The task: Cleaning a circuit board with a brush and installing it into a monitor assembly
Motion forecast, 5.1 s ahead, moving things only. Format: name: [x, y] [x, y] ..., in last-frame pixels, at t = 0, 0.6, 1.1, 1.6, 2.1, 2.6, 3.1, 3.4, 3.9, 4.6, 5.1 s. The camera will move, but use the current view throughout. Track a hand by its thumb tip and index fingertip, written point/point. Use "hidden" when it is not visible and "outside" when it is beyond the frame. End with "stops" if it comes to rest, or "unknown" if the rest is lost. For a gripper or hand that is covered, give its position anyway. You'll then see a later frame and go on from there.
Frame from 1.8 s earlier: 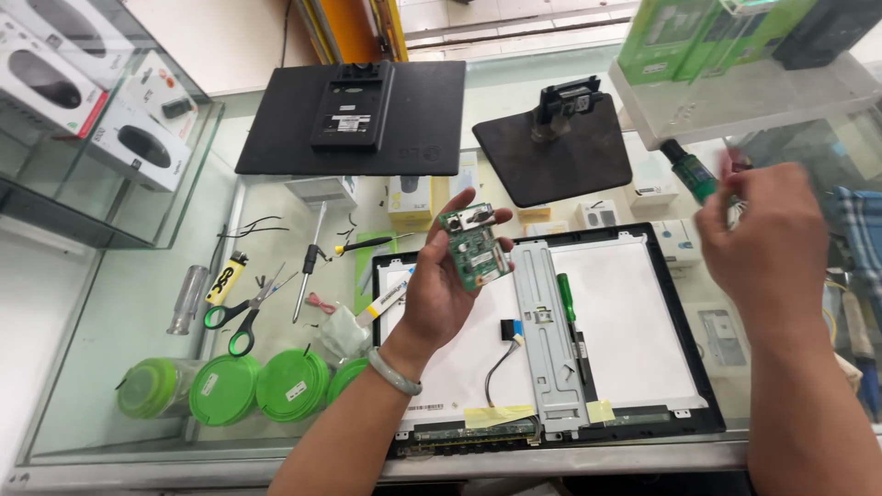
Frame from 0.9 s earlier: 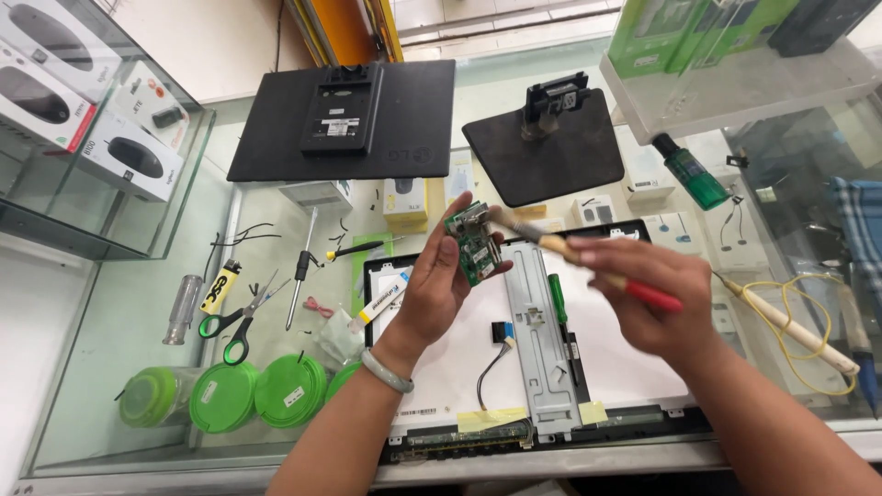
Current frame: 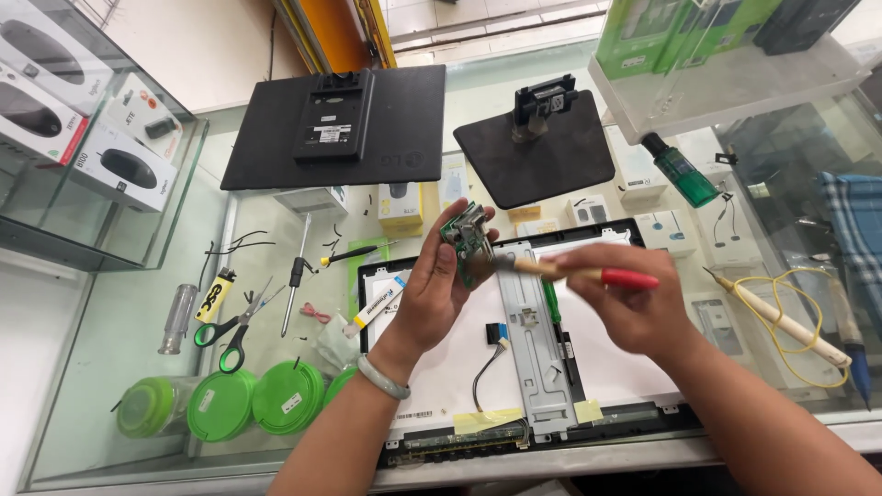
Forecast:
small green circuit board: [467, 245] [465, 243] [473, 249] [484, 258] [483, 258] [488, 244] [491, 246] [481, 254] [473, 253] [479, 257] [483, 260]
paintbrush with red-tipped wooden handle: [562, 271] [582, 244] [571, 260] [582, 266] [587, 261] [604, 249] [602, 243] [585, 272] [564, 266] [558, 287] [577, 308]
left hand: [445, 245]/[460, 202] [439, 240]/[454, 199] [443, 239]/[465, 203] [460, 249]/[481, 208] [461, 247]/[496, 223] [469, 258]/[482, 214] [470, 263]/[476, 214] [465, 256]/[464, 207] [446, 244]/[456, 209] [458, 247]/[470, 211] [459, 249]/[472, 216]
right hand: [573, 277]/[562, 264] [581, 263]/[574, 250] [569, 270]/[563, 261] [587, 277]/[577, 265] [600, 275]/[587, 261] [609, 257]/[601, 247] [600, 259]/[594, 242] [589, 291]/[580, 276] [568, 282]/[555, 270] [559, 303]/[547, 292] [589, 311]/[575, 307]

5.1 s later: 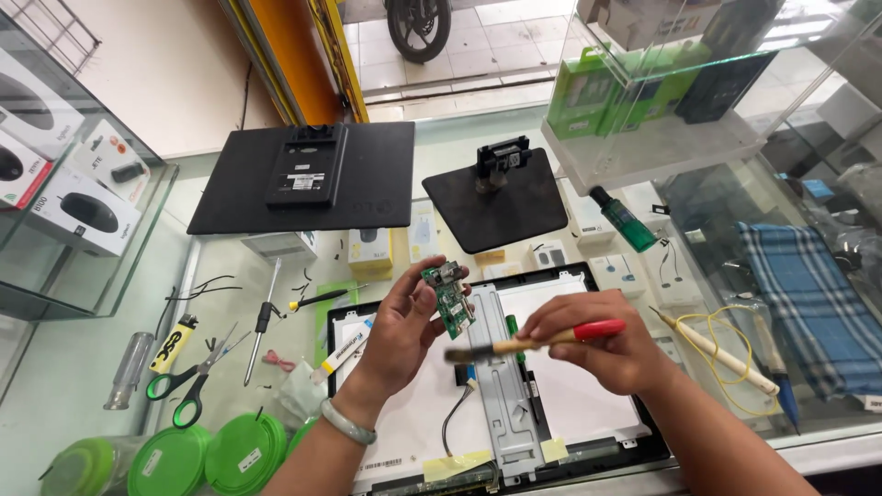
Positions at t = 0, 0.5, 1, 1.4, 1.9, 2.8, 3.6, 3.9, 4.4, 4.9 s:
small green circuit board: [449, 299] [436, 291] [440, 293] [446, 299] [434, 302] [451, 290] [438, 289] [442, 295] [450, 316] [447, 319]
paintbrush with red-tipped wooden handle: [535, 342] [526, 324] [543, 292] [538, 328] [552, 306] [533, 301] [527, 309] [520, 309] [525, 332] [515, 347]
left hand: [426, 288]/[439, 258] [415, 280]/[430, 250] [414, 281]/[431, 252] [427, 286]/[442, 258] [410, 275]/[409, 275] [432, 296]/[425, 250] [394, 272]/[451, 272] [407, 280]/[436, 253] [419, 283]/[465, 280] [427, 288]/[469, 283]
right hand: [545, 344]/[533, 340] [530, 336]/[517, 326] [554, 308]/[541, 294] [559, 322]/[540, 313] [569, 309]/[549, 299] [546, 301]/[530, 292] [538, 307]/[523, 297] [523, 317]/[515, 302] [532, 337]/[522, 329] [516, 355]/[506, 346]

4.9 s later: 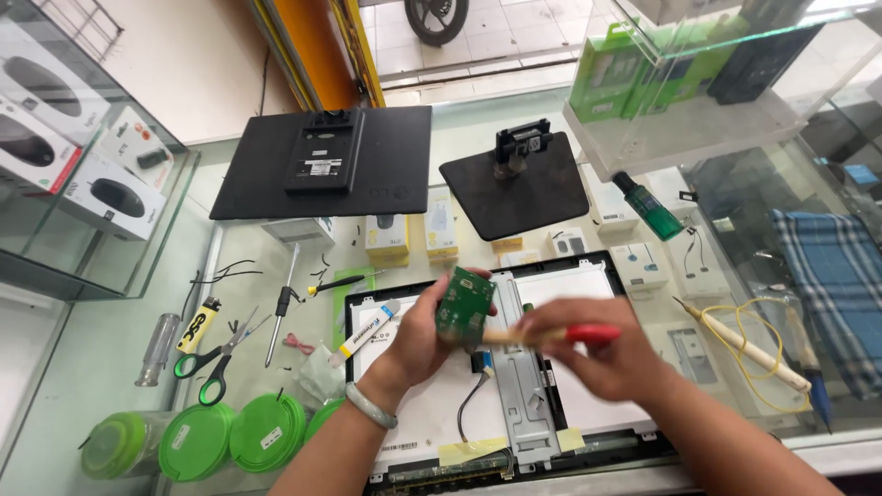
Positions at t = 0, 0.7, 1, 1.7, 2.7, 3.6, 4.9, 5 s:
paintbrush with red-tipped wooden handle: [533, 335] [531, 354] [547, 333] [541, 352] [550, 324] [526, 381] [548, 339] [550, 324]
right hand: [534, 344]/[525, 334] [508, 365]/[496, 338] [524, 338]/[509, 318] [514, 363]/[504, 349] [530, 328]/[520, 310] [505, 388]/[488, 381] [525, 347]/[517, 335] [530, 327]/[521, 313]

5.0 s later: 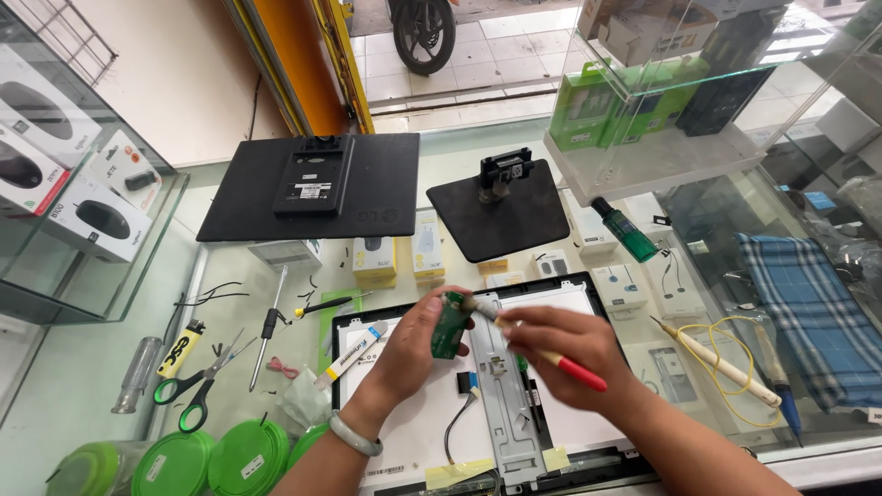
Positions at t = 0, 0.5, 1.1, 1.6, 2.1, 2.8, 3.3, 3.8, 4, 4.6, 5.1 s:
small green circuit board: [449, 325] [453, 327] [440, 317] [439, 322] [443, 329] [437, 320] [435, 318] [435, 324] [429, 321] stops
paintbrush with red-tipped wooden handle: [531, 344] [525, 373] [524, 395] [558, 346] [504, 377] [508, 372] [515, 386] [520, 350] [506, 381] [528, 355] [537, 359]
left hand: [438, 300]/[472, 298] [438, 302]/[471, 300] [424, 293]/[457, 281] [438, 292]/[419, 301] [396, 289]/[465, 293] [392, 290]/[452, 285] [387, 287]/[444, 279] [386, 290]/[441, 277] [381, 288]/[440, 278] [375, 289]/[436, 280] [374, 287]/[435, 283]
right hand: [512, 348]/[503, 334] [501, 378]/[490, 370] [507, 411]/[493, 399] [538, 346]/[531, 332] [493, 387]/[475, 375] [492, 379]/[477, 365] [497, 396]/[483, 386] [500, 355]/[489, 350] [487, 393]/[473, 379] [506, 363]/[498, 346] [511, 362]/[503, 350]

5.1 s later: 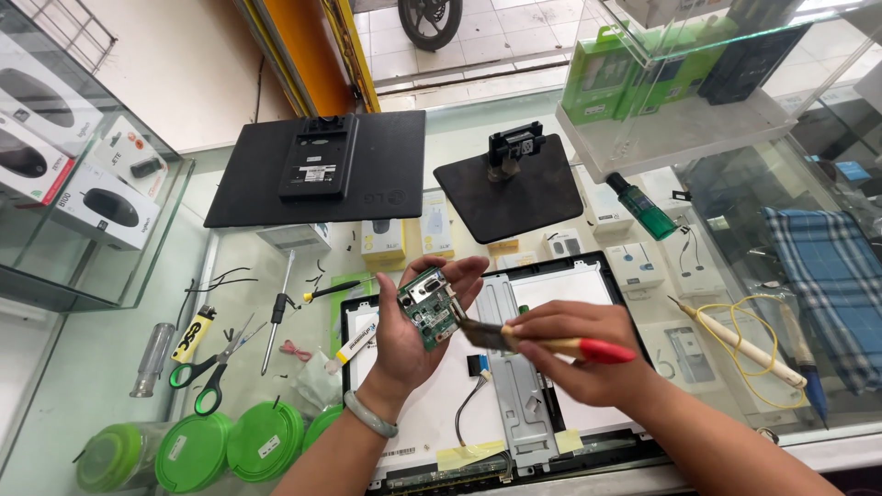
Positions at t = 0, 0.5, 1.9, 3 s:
small green circuit board: [431, 307] [434, 310] [454, 311] [331, 275]
paintbrush with red-tipped wooden handle: [547, 343] [551, 341] [537, 354] [614, 245]
left hand: [378, 272]/[441, 266] [383, 275]/[446, 269] [407, 301]/[468, 258] [259, 252]/[322, 216]
right hand: [521, 346]/[512, 335] [522, 342]/[513, 328] [516, 363]/[504, 352] [616, 257]/[601, 239]

